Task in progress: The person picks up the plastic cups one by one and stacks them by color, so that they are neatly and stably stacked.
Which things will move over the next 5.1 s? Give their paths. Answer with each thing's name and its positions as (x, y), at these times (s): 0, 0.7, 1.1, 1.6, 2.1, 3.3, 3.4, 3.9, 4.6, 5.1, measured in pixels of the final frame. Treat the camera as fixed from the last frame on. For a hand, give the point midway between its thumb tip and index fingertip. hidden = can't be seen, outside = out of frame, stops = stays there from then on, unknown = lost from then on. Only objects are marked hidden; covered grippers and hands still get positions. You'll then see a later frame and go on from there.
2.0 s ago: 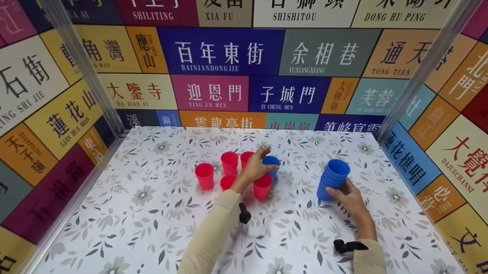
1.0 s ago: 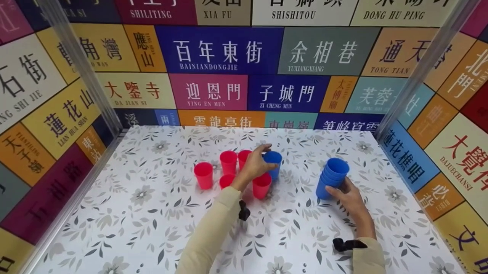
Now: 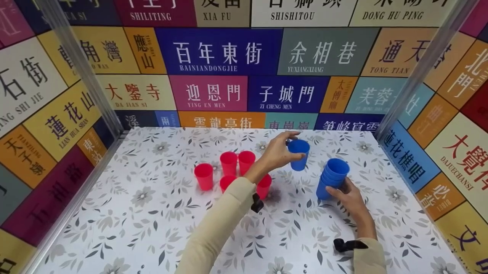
blue plastic cup: (298, 155) (323, 153) (330, 151) (340, 152) (338, 167) stops
left hand: (307, 141) (334, 139) (342, 137) (352, 138) (350, 146) (305, 147) (300, 146) (256, 141) (207, 156) (205, 163)

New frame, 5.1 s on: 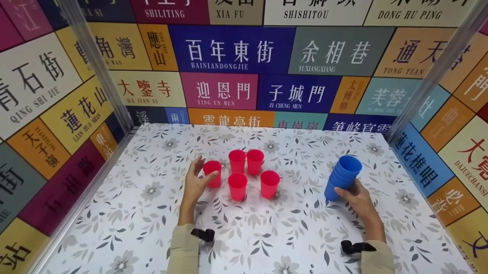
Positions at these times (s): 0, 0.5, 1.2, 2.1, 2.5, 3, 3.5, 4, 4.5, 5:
right hand: (345, 177) (345, 178) (346, 178) (369, 169) (369, 158) (339, 157) (309, 162) (287, 167) (277, 171) (274, 173)

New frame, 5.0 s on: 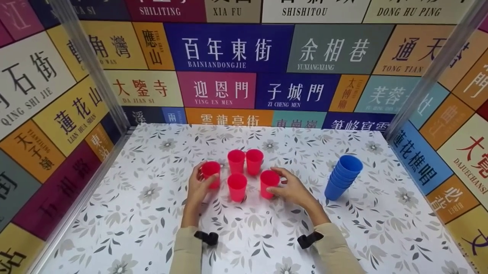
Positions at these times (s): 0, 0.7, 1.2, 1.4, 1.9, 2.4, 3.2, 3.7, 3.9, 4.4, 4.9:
red plastic cup: (269, 183) (265, 170) (254, 158) (250, 154) (234, 153) (221, 154) (211, 163) (210, 169) stops
right hand: (273, 173) (270, 162) (259, 150) (253, 146) (238, 144) (224, 144) (214, 153) (222, 155) (229, 156) (244, 166) (246, 173)

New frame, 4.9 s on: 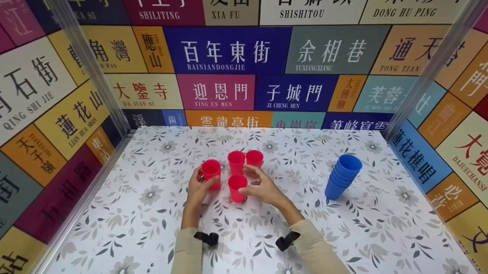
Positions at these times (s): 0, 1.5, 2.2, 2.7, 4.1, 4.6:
red plastic cup: (238, 188) (236, 186) (232, 175) (223, 161) (211, 167) (211, 167)
right hand: (247, 173) (240, 176) (237, 166) (227, 152) (213, 151) (227, 146)

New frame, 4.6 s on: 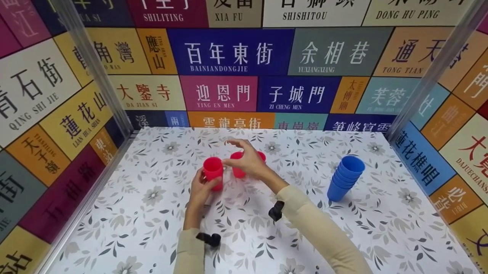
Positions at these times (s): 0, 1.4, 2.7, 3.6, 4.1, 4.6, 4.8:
red plastic cup: (261, 158) (256, 164) (255, 147) (235, 142) (217, 147) (214, 158) (213, 166)
right hand: (230, 147) (260, 153) (257, 139) (237, 133) (219, 139) (216, 146) (222, 143)

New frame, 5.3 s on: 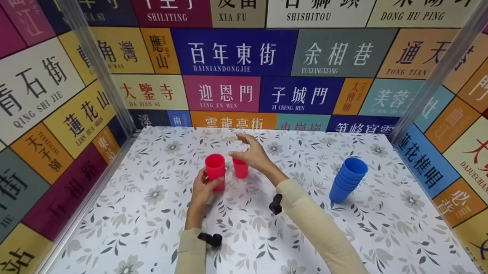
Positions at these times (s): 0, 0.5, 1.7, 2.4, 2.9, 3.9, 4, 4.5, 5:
red plastic cup: (241, 167) (241, 167) (245, 161) (241, 145) (231, 141) (214, 149) (215, 150) (216, 155) (214, 162)
right hand: (237, 140) (244, 147) (248, 151) (245, 135) (235, 131) (218, 139) (218, 140) (219, 146) (222, 149)

